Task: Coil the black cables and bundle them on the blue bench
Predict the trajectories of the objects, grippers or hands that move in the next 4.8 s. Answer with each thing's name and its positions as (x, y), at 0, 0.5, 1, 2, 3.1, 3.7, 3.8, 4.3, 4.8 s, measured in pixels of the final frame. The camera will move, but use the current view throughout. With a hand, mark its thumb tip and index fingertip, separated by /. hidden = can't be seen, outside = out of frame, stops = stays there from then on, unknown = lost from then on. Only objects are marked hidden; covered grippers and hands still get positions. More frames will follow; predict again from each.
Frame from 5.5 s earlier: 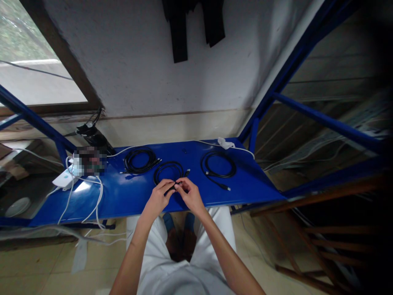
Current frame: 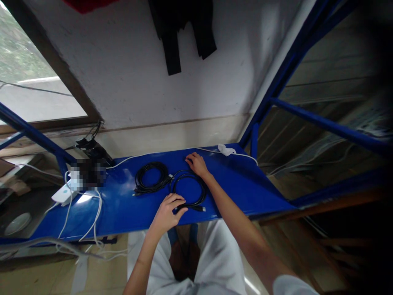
small black cable tie: (187, 159) (191, 157) (204, 205) (191, 222) (189, 227) (189, 226) (190, 226) (195, 221) (195, 214)
left hand: (187, 208)/(188, 203) (186, 208)/(189, 203) (192, 215)/(193, 200) (192, 226)/(194, 223) (189, 225)/(191, 223) (187, 223)/(188, 221) (188, 224)/(189, 221) (190, 212)/(191, 199) (192, 207)/(194, 205)
right hand: (186, 160)/(186, 159) (194, 154)/(192, 156) (207, 205)/(206, 203) (196, 226)/(190, 220) (194, 233)/(190, 230) (193, 229)/(189, 229) (192, 229)/(189, 230) (199, 222)/(198, 221) (200, 217)/(199, 216)

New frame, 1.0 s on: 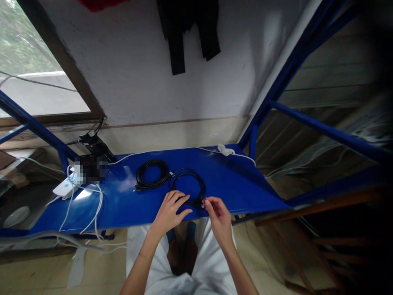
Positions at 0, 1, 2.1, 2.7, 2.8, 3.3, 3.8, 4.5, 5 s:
small black cable tie: (203, 202) (191, 217) (189, 222) (189, 221) (189, 221) (195, 216) (194, 210) (195, 207) (197, 203)
left hand: (192, 211)/(193, 196) (191, 221)/(194, 218) (189, 220)/(190, 219) (187, 218)/(188, 216) (188, 219)/(189, 217) (189, 208)/(190, 196) (192, 203)/(194, 201) (192, 200)/(198, 199) (196, 201)/(198, 200)
right hand: (207, 201)/(206, 200) (195, 221)/(190, 215) (193, 227)/(190, 224) (193, 224)/(189, 223) (191, 223)/(189, 225) (198, 217)/(197, 217) (200, 213)/(198, 212) (196, 208)/(196, 207) (198, 206)/(197, 204)

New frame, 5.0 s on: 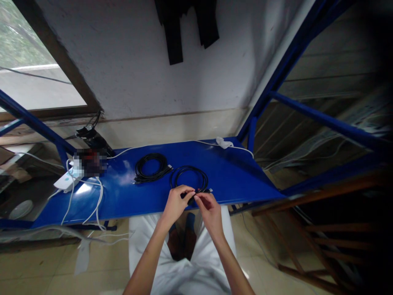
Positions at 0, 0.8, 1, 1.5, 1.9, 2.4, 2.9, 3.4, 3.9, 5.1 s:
left hand: (195, 192)/(197, 191) (195, 195)/(197, 196) (196, 196)/(197, 197) (196, 194)/(199, 194) (196, 195)/(199, 194) (195, 196)/(201, 197) (193, 194)/(193, 195) (184, 191)/(183, 193) (183, 192)/(184, 193) (192, 169)/(192, 162)
right hand: (197, 196)/(196, 195) (199, 195)/(198, 196) (199, 195)/(198, 195) (198, 196)/(197, 195) (199, 198)/(197, 194) (199, 198)/(197, 196) (195, 198)/(196, 193) (194, 171)/(196, 167) (193, 155)/(191, 154) (196, 152)/(195, 154)

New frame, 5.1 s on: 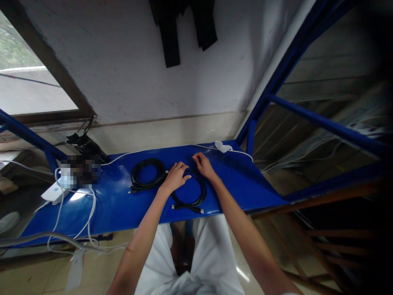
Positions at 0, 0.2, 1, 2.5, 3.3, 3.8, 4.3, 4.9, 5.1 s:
small black cable tie: (193, 157) (196, 154) (186, 166) stops
left hand: (190, 175)/(190, 168) (190, 173)/(190, 171) (187, 170)/(189, 168) (186, 170)/(189, 168) stops
right hand: (194, 157)/(193, 158) (199, 154)/(196, 156) (187, 165)/(187, 167) (188, 167)/(190, 169) (187, 171)/(189, 173) (184, 170)/(186, 165) (185, 169)/(187, 164) (186, 172)/(185, 166) (185, 172)/(185, 167)

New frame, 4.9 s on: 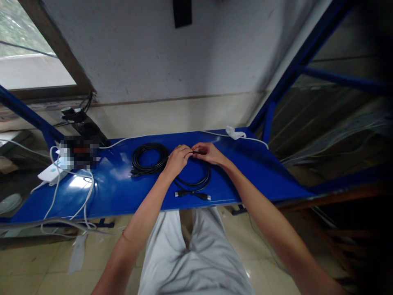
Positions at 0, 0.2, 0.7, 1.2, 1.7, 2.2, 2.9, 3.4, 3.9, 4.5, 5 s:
coiled black cable: (192, 173) (192, 173) (192, 173) (193, 172) (193, 173) (192, 173) (192, 173) (192, 172) (191, 172) (190, 170) (154, 155)
left hand: (191, 153)/(195, 153) (191, 153)/(194, 155) (191, 154)/(193, 155) (191, 154)/(193, 155) (192, 154)/(192, 154) (192, 152)/(193, 154) (192, 153)/(194, 155) (191, 154)/(192, 155) (201, 193)/(200, 174) (189, 194)/(200, 186) (150, 172)/(157, 165)
right hand: (193, 156)/(192, 151) (193, 157)/(192, 152) (193, 156)/(192, 153) (193, 157)/(192, 154) (192, 157)/(191, 154) (192, 155)/(192, 155) (192, 156)/(191, 155) (191, 157)/(190, 156) (191, 156)/(189, 155) (190, 152)/(187, 150) (150, 143)/(149, 141)

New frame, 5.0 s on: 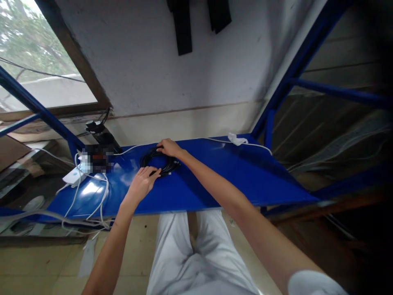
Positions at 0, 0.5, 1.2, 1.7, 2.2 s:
coiled black cable: (158, 161) (162, 162) (200, 161) stops
coiled black cable: (160, 161) (164, 162) (201, 161) stops
coiled black cable: (157, 163) (161, 164) (199, 162) stops
left hand: (157, 176)/(164, 169) (163, 174)/(165, 166) (206, 178)/(206, 164) (128, 155)/(126, 151) (105, 163)/(103, 155)
right hand: (157, 150)/(157, 148) (165, 155)/(160, 151) (201, 152)/(199, 146) (206, 142)/(205, 144) (206, 141)/(207, 146)

